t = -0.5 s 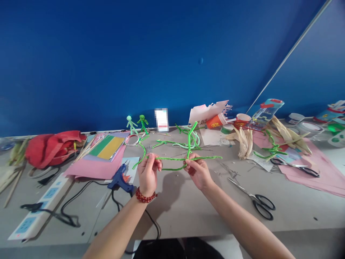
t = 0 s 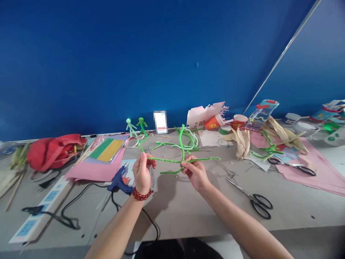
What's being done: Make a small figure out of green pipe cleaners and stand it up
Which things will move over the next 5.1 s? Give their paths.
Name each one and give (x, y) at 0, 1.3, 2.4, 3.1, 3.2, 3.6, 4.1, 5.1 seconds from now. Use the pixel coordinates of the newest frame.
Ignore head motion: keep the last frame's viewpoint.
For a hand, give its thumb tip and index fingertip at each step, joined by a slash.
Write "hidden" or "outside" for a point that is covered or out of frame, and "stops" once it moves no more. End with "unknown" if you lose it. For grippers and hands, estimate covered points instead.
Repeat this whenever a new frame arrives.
crossed green pipe cleaners: (183, 161) (180, 162) (183, 157) (176, 163) (174, 163) (172, 161) (167, 159) (161, 156)
left hand: (144, 154)/(154, 159) (170, 145)/(171, 146) (179, 162)/(177, 169) (176, 164)/(177, 165) (174, 164)/(176, 167) (174, 164)/(174, 165) (169, 161)/(167, 167) (164, 157)/(161, 160)
right hand: (182, 163)/(187, 164) (180, 166)/(182, 170) (183, 159)/(185, 162) (180, 161)/(181, 174) (184, 159)/(183, 167) (187, 160)/(187, 167) (188, 154)/(187, 162) (192, 154)/(196, 163)

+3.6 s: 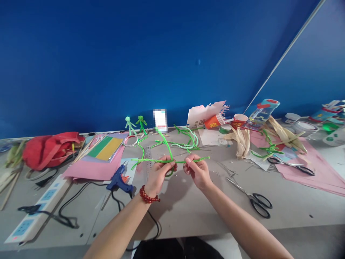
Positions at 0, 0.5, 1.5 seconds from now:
crossed green pipe cleaners: (172, 160) (167, 158) (161, 155)
left hand: (175, 163)/(174, 164) (169, 160)/(167, 166) (164, 156)/(161, 159)
right hand: (187, 159)/(187, 166) (189, 153)/(187, 161) (192, 153)/(196, 162)

